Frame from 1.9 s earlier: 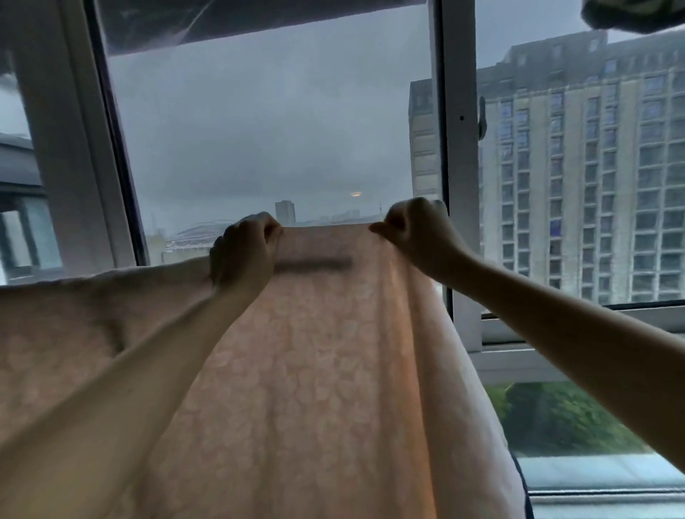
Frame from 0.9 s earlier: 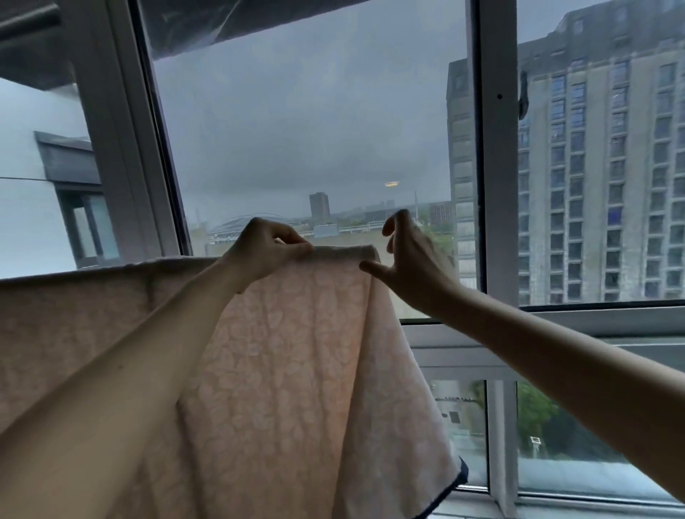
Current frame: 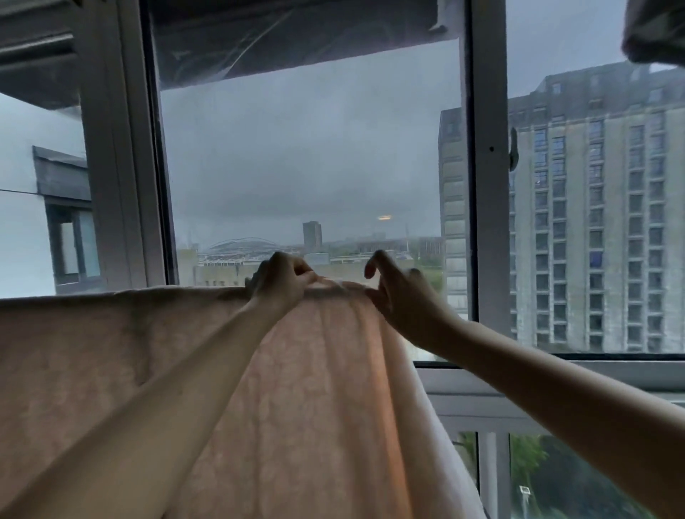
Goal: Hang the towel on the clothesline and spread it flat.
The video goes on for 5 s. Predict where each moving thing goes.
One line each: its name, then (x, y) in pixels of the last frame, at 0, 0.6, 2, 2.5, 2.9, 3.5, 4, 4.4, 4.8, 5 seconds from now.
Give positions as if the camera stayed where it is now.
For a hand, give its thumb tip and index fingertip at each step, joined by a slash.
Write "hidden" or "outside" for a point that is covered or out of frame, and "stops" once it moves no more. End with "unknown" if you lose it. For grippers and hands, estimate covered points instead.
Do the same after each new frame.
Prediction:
pink leaf-patterned towel: (257, 401) (234, 411) (137, 433) (153, 429) (137, 418) (121, 419) (97, 413) (108, 416) (103, 414) (92, 416)
left hand: (315, 271)/(314, 276) (306, 273)/(304, 276) (152, 301)/(150, 283) (134, 305)/(139, 287) (97, 272)/(102, 270) (104, 308)/(108, 301) (37, 284)/(42, 290) (23, 306)/(28, 300) (14, 304)/(19, 308) (13, 300)/(13, 308)
right hand: (363, 288)/(366, 274) (392, 302)/(397, 305) (268, 296)/(275, 290) (278, 289)/(273, 291) (275, 261)/(279, 263) (208, 310)/(214, 292) (200, 278)/(203, 278) (189, 314)/(189, 296) (140, 306)/(149, 292) (140, 299)/(147, 296)

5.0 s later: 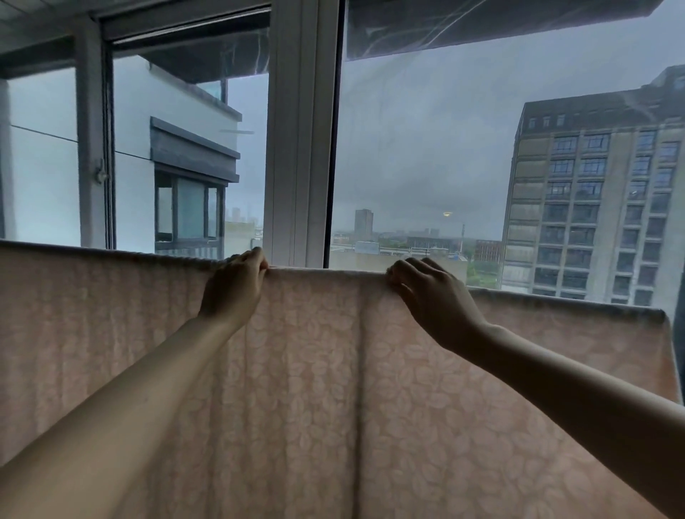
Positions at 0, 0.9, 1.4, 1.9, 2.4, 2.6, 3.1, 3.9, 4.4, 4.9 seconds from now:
pink leaf-patterned towel: (342, 391) (337, 398) (348, 400) (342, 401) (331, 397) (336, 392) (330, 385) (262, 380) (253, 382) (243, 376)
left hand: (262, 265)/(261, 272) (307, 276)/(303, 276) (336, 295)/(334, 296) (323, 307)/(318, 312) (325, 298)/(319, 304) (299, 266)/(293, 279) (256, 253)/(258, 272) (245, 275)/(243, 296) (221, 249)/(206, 274) (184, 273)/(184, 297)
right hand: (392, 283)/(395, 281) (439, 285)/(443, 288) (448, 314)/(442, 305) (410, 284)/(396, 269) (377, 315)/(349, 289) (384, 320)/(355, 298) (375, 312)/(349, 285) (280, 299)/(262, 266) (294, 308)/(270, 278) (292, 305)/(261, 276)

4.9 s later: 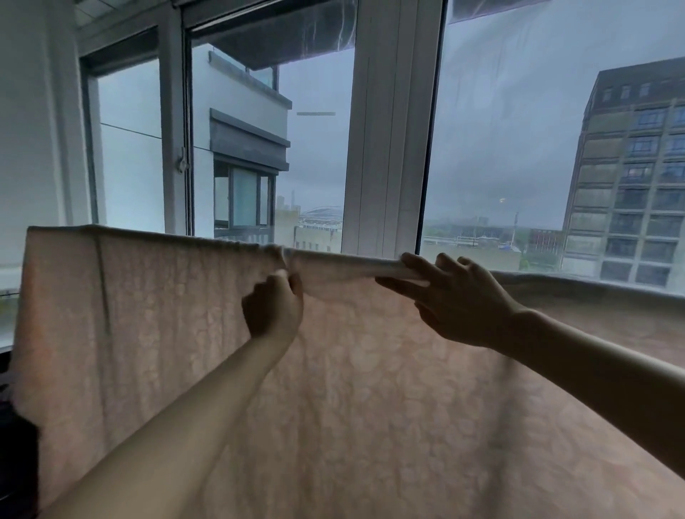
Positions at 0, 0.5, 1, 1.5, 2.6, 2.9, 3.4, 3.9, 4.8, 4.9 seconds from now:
pink leaf-patterned towel: (364, 383) (362, 371) (343, 363) (317, 355) (272, 350) (259, 352) (265, 348) (265, 337) (233, 335) (230, 337)
left hand: (295, 266)/(292, 291) (299, 274)/(296, 299) (300, 272)/(300, 296) (276, 232)/(267, 258) (234, 263)/(232, 280) (249, 263)/(246, 270) (240, 263)/(240, 263) (207, 238)/(208, 246) (173, 240)/(171, 261) (178, 247)/(175, 268)
right hand: (416, 306)/(383, 272) (361, 297)/(340, 254) (315, 287)/(294, 247) (330, 291)/(309, 256) (277, 280)/(252, 252) (293, 288)/(273, 263) (284, 282)/(264, 247) (268, 273)/(243, 243) (264, 272)/(234, 245) (255, 276)/(228, 248)

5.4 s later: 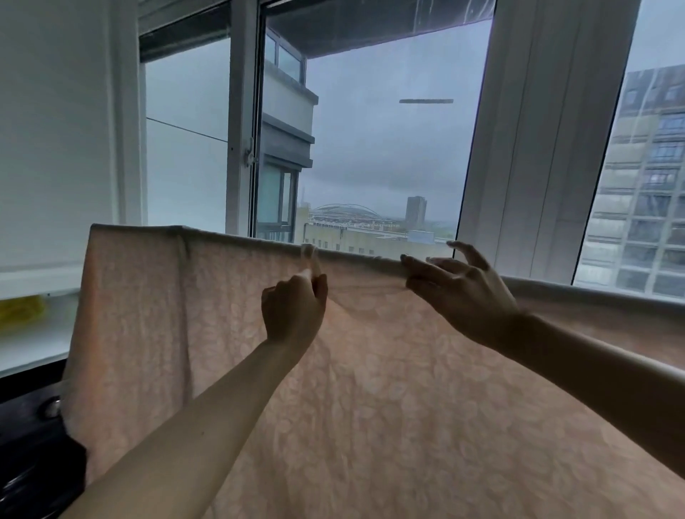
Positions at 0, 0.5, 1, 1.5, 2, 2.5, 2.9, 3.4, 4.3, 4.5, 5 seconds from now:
pink leaf-patterned towel: (385, 385) (370, 384) (356, 376) (338, 369) (333, 366) (338, 359) (324, 352) (308, 347) (283, 347) (284, 349) (278, 348)
left hand: (325, 272)/(320, 295) (326, 281)/(319, 299) (323, 276)/(317, 299) (305, 234)/(299, 257) (266, 270)/(263, 289) (267, 270)/(265, 294) (267, 266)/(262, 290) (259, 227)/(246, 247) (253, 235)/(255, 263) (253, 236)/(259, 249) (241, 255)/(240, 271)
right hand: (429, 287)/(412, 282) (387, 297)/(371, 264) (349, 295)/(325, 260) (347, 298)/(325, 263) (347, 287)/(321, 263) (329, 290)/(314, 251) (298, 277)/(281, 248) (307, 279)/(289, 250) (310, 274)/(283, 242) (311, 275)/(285, 242) (306, 288)/(281, 259)

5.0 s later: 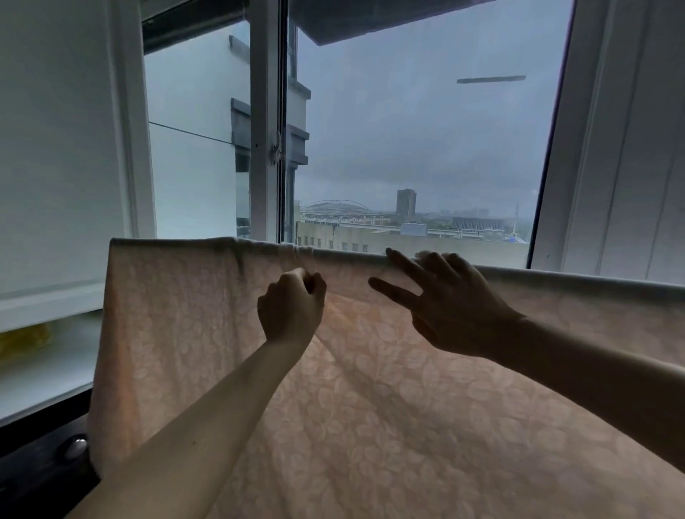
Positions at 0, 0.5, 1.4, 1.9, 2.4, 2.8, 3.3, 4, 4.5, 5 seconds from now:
pink leaf-patterned towel: (385, 387) (391, 376) (335, 379) (324, 380) (317, 375) (324, 365) (323, 362) (308, 356) (279, 352) (258, 349)
left hand: (320, 270)/(319, 291) (316, 268)/(314, 289) (290, 231)/(284, 247) (262, 273)/(262, 295) (255, 273)/(252, 293) (264, 230)/(248, 254) (223, 235)/(220, 254) (228, 258)/(224, 284) (199, 233)/(198, 233) (185, 213)/(192, 224)
right hand: (410, 309)/(377, 274) (362, 297)/(341, 260) (363, 293)/(339, 266) (355, 299)/(326, 269) (308, 287)/(283, 253) (311, 293)/(288, 266) (314, 283)/(287, 256) (287, 284)/(265, 249) (260, 276)/(242, 240) (261, 274)/(246, 241)

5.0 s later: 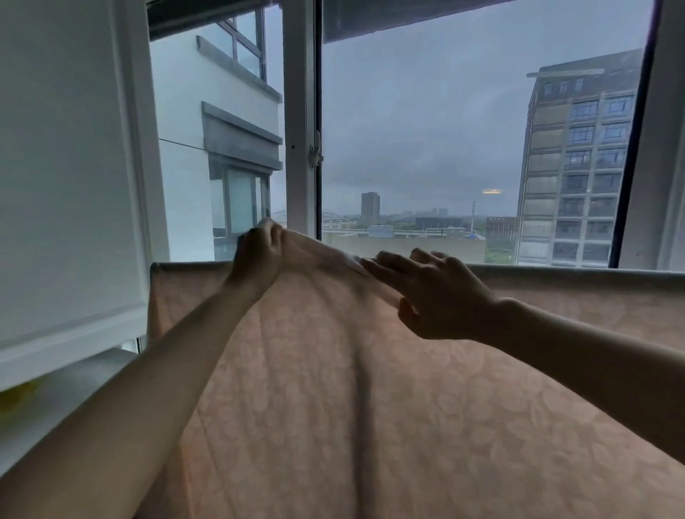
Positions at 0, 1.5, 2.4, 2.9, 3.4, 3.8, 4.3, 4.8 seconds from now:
pink leaf-patterned towel: (407, 391) (364, 383) (338, 368) (325, 361) (299, 365) (278, 361) (270, 361) (255, 356)
left hand: (276, 227)/(282, 240) (278, 263)/(274, 254) (229, 250)/(225, 253) (173, 247)/(176, 255) (169, 292)/(175, 286) (183, 281)/(188, 274) (184, 264)/(186, 265) (166, 274)/(172, 274)
right hand: (401, 298)/(368, 257) (333, 305)/(307, 283) (288, 289)/(259, 263) (281, 287)/(251, 258) (268, 292)/(238, 267) (243, 296)/(219, 278) (241, 296)/(203, 271) (216, 287)/(193, 257)

